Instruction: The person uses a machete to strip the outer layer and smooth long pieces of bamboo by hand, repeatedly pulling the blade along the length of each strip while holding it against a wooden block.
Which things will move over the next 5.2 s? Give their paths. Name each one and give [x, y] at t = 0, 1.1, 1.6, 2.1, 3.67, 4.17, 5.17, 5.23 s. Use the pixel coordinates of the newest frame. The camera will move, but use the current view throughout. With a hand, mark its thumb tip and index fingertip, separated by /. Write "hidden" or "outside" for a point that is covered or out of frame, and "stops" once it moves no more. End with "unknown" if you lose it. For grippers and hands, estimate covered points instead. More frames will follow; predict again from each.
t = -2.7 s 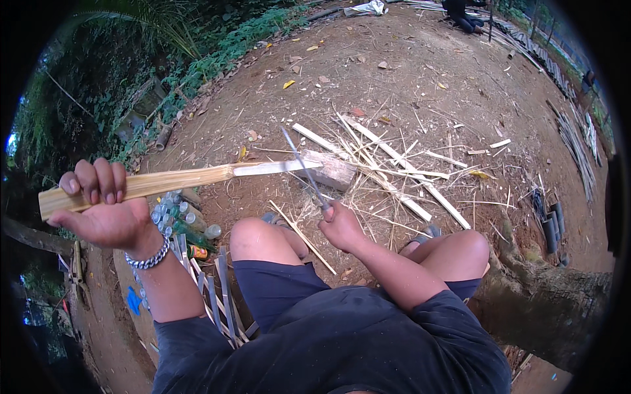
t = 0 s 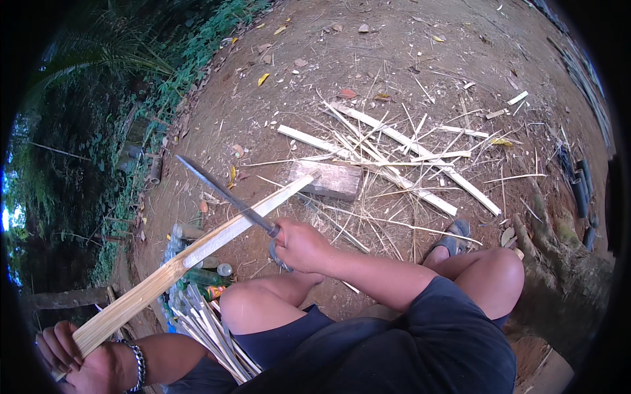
machete with reddish handle: [242, 207] [184, 358] [227, 322] [249, 300] [308, 204] [308, 195] [262, 231] [290, 224]
long bamboo strip with dark back: hidden [203, 360] [219, 382] [215, 375] [185, 303] [175, 268] [184, 336] [191, 339]
right hand: [281, 245]/[283, 233] [251, 375]/[249, 363] [291, 356]/[291, 346] [302, 343]/[307, 330] [328, 229]/[329, 226] [328, 220]/[327, 218] [295, 274]/[300, 267] [301, 267]/[307, 259]

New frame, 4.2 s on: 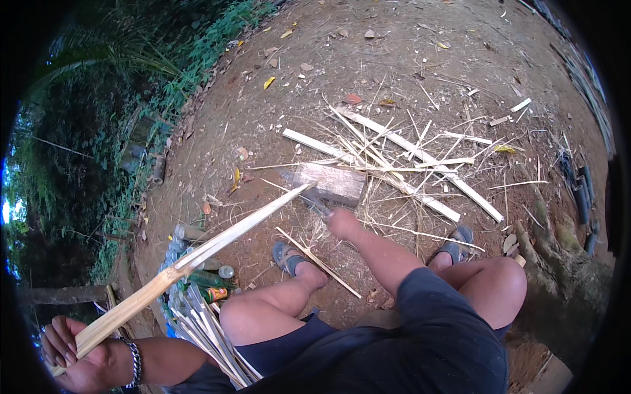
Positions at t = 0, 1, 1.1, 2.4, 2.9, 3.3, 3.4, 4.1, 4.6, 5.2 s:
machete with reddish handle: [313, 200] [267, 235] [295, 228] [301, 201] [277, 216] [323, 197] [325, 195] [241, 239] [272, 210] [329, 193]
long bamboo strip with dark back: [179, 269] [188, 337] [196, 339] [202, 286] [199, 286] [197, 286] [196, 286] [195, 295] [198, 273] [188, 282]
right hand: [332, 225]/[331, 223] [299, 278]/[304, 270] [305, 271]/[311, 263] [319, 236]/[321, 231] [318, 231]/[319, 225] [336, 220]/[341, 220] [338, 222]/[342, 223] [288, 261]/[289, 252] [311, 229]/[312, 220] [338, 220]/[342, 222]

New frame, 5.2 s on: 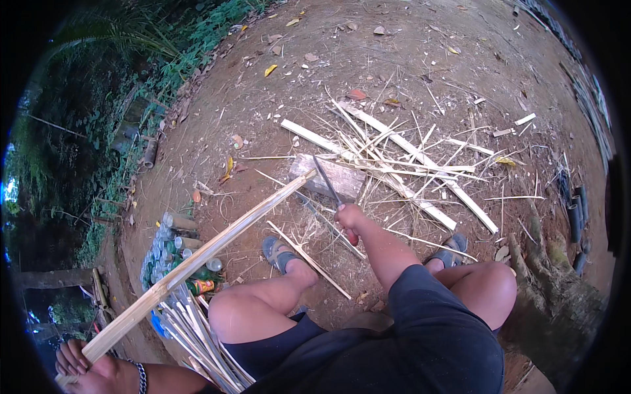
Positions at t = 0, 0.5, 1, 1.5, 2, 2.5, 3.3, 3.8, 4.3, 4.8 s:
machete with reddish handle: [330, 187] [273, 209] [189, 292] [202, 277] [246, 221] [262, 204] [315, 182] [329, 178] [171, 268] [200, 256]
long bamboo strip with dark back: [177, 276] [172, 298] [180, 334] [184, 320] [178, 293] [173, 272] [172, 262] [167, 264] [158, 299] [172, 313]
right hand: [338, 217]/[341, 218] [301, 262]/[304, 250] [260, 315]/[257, 300] [276, 291]/[275, 282] [299, 253]/[299, 244] [308, 226]/[305, 220] [333, 206]/[334, 201] [339, 207]/[344, 207] [248, 292]/[246, 279] [264, 286]/[262, 274]

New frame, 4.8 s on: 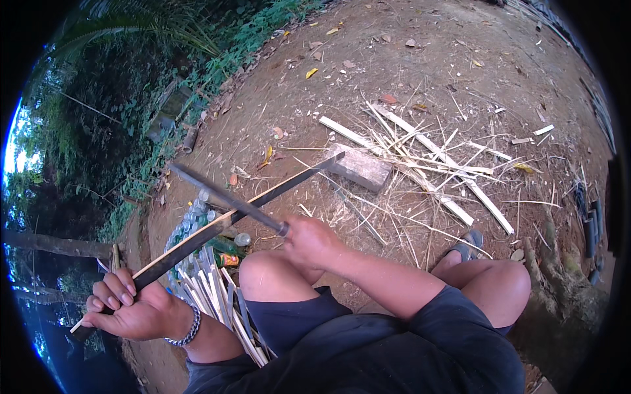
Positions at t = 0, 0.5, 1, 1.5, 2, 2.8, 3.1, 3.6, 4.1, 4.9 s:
machete with reddish handle: [240, 205] [261, 201] [280, 187] [351, 174] [370, 166] [286, 188] [254, 207] [256, 209] [279, 192] [347, 171]
long bamboo strip with dark back: [212, 230] [211, 226] [213, 215] [207, 213] [202, 213] [223, 226] [217, 234] [216, 229] [211, 222] [212, 221]
left hand: [84, 322]/[100, 306] [80, 312]/[97, 299] [62, 292]/[84, 285] [59, 277]/[80, 268] [77, 293]/[91, 267] [100, 326]/[113, 302] [97, 337]/[110, 311] [89, 323]/[103, 302] [74, 293]/[89, 284] [87, 291]/[99, 279]
right hand: [293, 238]/[293, 228] [313, 220]/[314, 218] [327, 207]/[326, 203] [368, 190]/[371, 189] [365, 196]/[369, 196] [313, 227]/[314, 221] [306, 228]/[306, 223] [310, 221]/[311, 215] [325, 206]/[326, 201] [357, 188]/[361, 190]

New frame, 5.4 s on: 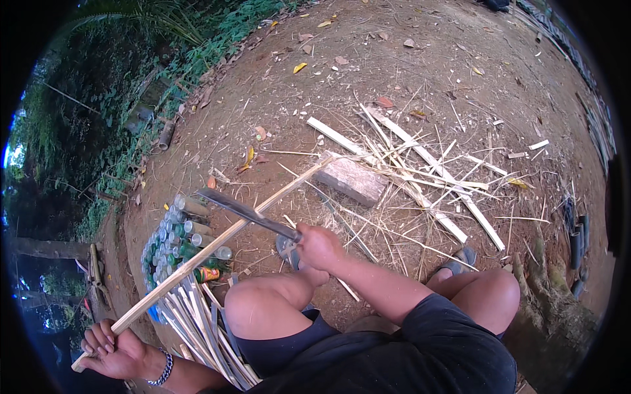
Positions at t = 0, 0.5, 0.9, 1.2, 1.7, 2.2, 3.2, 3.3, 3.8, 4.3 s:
machete with reddish handle: [259, 219] [256, 213] [265, 211] [342, 177] [336, 178] [350, 170] [296, 204] [307, 194] [323, 182] [346, 173]
long bamboo strip with dark back: [195, 262] [190, 267] [194, 262] [193, 258] [193, 250] [197, 245] [202, 280] [203, 276] [197, 266] [194, 253]
left hand: [80, 361]/[93, 350] [81, 361]/[96, 352] [78, 356]/[93, 349] [71, 350]/[88, 343] [73, 339]/[86, 330] [77, 330]/[87, 320] [108, 386]/[113, 366] [106, 383]/[112, 364] [88, 370]/[100, 357] [69, 344]/[82, 335]
right hand: [301, 246]/[301, 238] [305, 238]/[306, 234] [314, 227]/[315, 223] [356, 202]/[358, 199] [347, 200]/[350, 199] [353, 202]/[359, 204] [324, 236]/[326, 230] [330, 228]/[331, 222] [344, 209]/[345, 203] [354, 199]/[357, 195]

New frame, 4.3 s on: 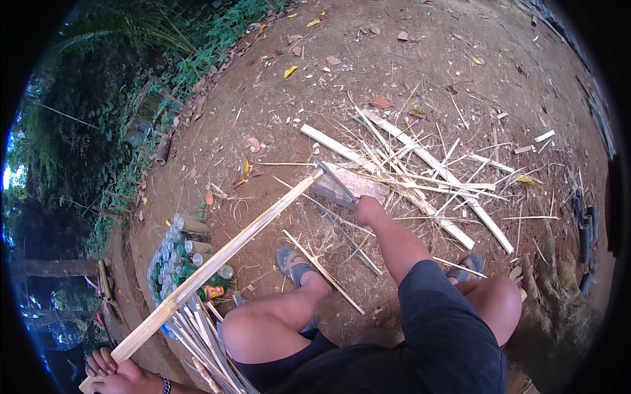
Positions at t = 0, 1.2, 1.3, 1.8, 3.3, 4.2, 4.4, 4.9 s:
machete with reddish handle: [340, 186] [326, 191] [320, 194] [328, 195] [383, 237] [397, 223] [429, 217] [520, 209]
long bamboo strip with dark back: [189, 287] [190, 286] [191, 285] [192, 288] outside [225, 388] [225, 388] hidden
left hand: [86, 381]/[96, 373] [98, 357]/[111, 357] [99, 357]/[111, 356] [106, 355]/[120, 355] outside [277, 348]/[279, 349] [282, 339]/[273, 332] [243, 288]/[240, 277]
right hand: [350, 213]/[353, 208] [340, 215]/[344, 213] [341, 217]/[345, 215] [343, 219]/[348, 219] [395, 264]/[397, 264] [414, 244]/[418, 248] [443, 237]/[446, 240] [517, 245]/[512, 233]

